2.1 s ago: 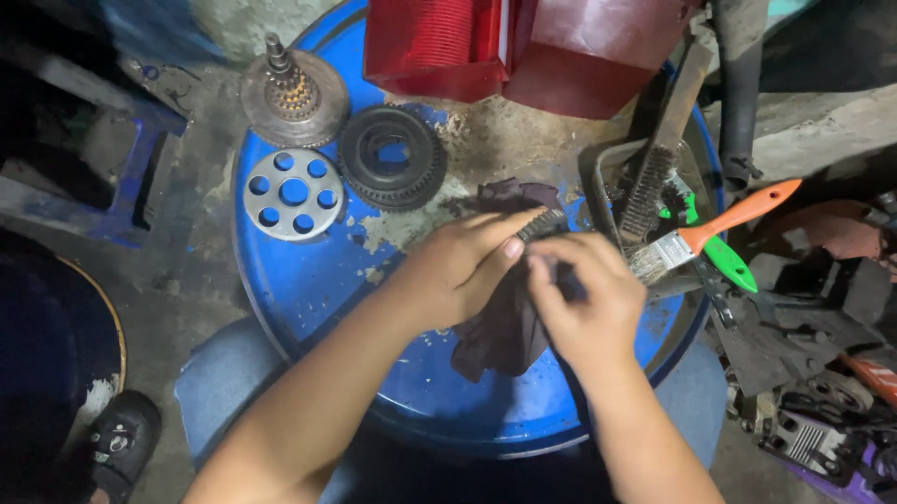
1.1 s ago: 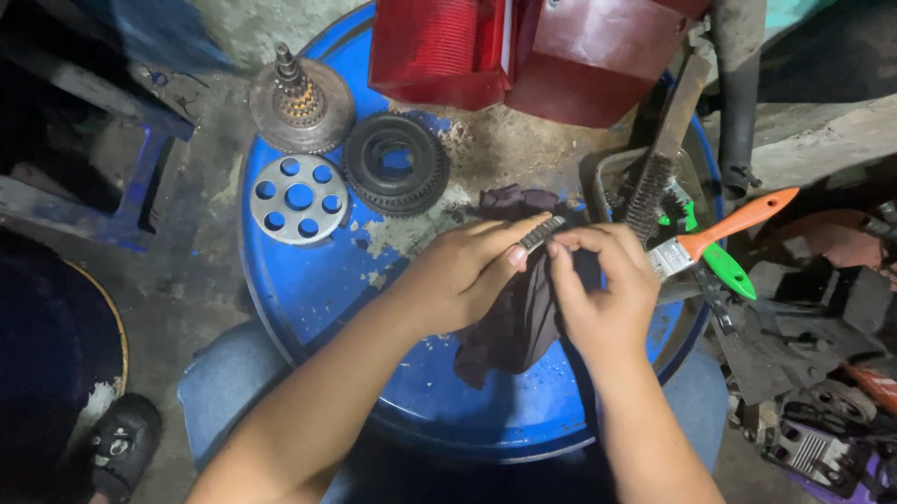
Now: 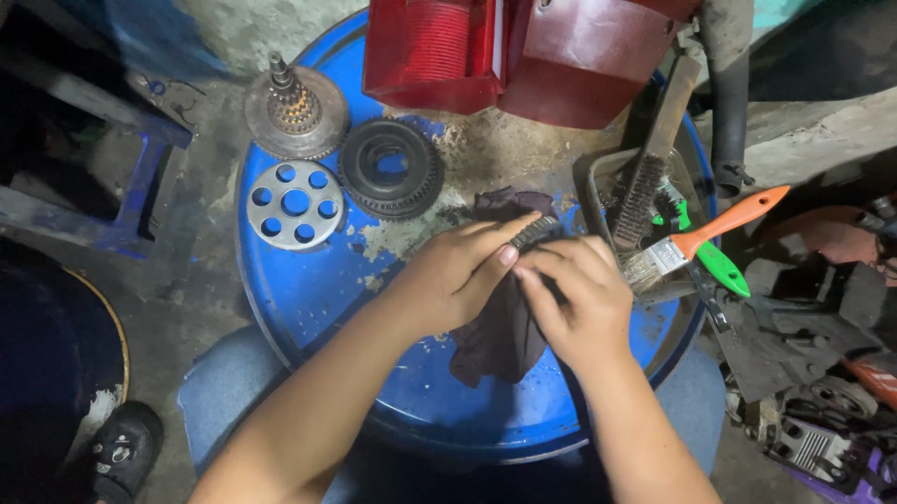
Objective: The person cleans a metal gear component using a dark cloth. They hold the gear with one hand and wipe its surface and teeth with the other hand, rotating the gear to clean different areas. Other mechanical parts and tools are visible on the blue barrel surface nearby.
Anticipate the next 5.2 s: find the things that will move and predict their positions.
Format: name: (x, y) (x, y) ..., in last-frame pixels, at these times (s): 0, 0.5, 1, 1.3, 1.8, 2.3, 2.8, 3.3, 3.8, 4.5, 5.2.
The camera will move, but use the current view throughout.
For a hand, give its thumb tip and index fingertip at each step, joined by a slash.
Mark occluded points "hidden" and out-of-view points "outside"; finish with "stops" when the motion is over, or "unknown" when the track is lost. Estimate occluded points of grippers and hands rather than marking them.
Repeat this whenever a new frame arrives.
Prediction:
right hand: (521, 261)/(521, 259) (533, 250)/(530, 251) (536, 252)/(536, 251) (530, 258)/(531, 255) (543, 244)/(550, 243) (554, 239)/(556, 240) stops

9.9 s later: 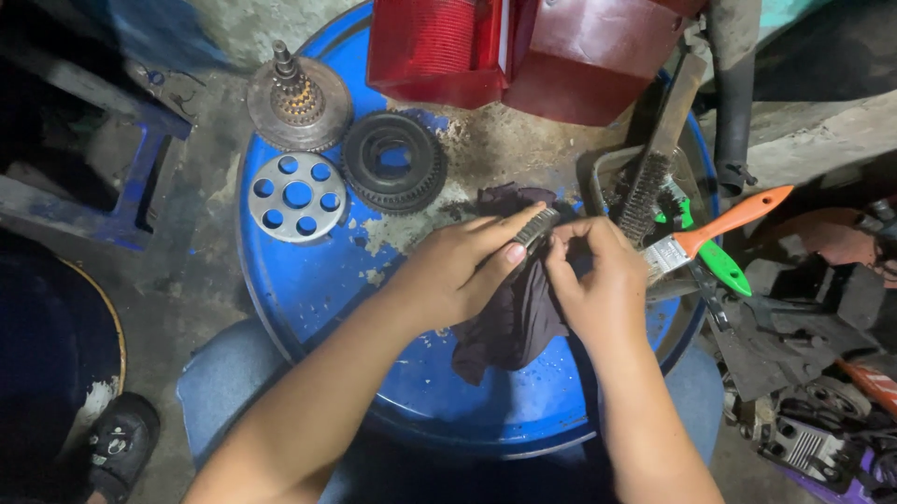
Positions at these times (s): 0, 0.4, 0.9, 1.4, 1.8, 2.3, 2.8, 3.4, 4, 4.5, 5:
right hand: (559, 235)/(559, 238) (558, 235)/(560, 238) (561, 233)/(559, 233) (562, 235)/(561, 236) (561, 237)/(561, 238) (560, 234)/(561, 235) (554, 241)/(568, 252) (532, 264)/(535, 272) (544, 250)/(550, 260) (551, 248)/(548, 253) (550, 239)/(557, 238)

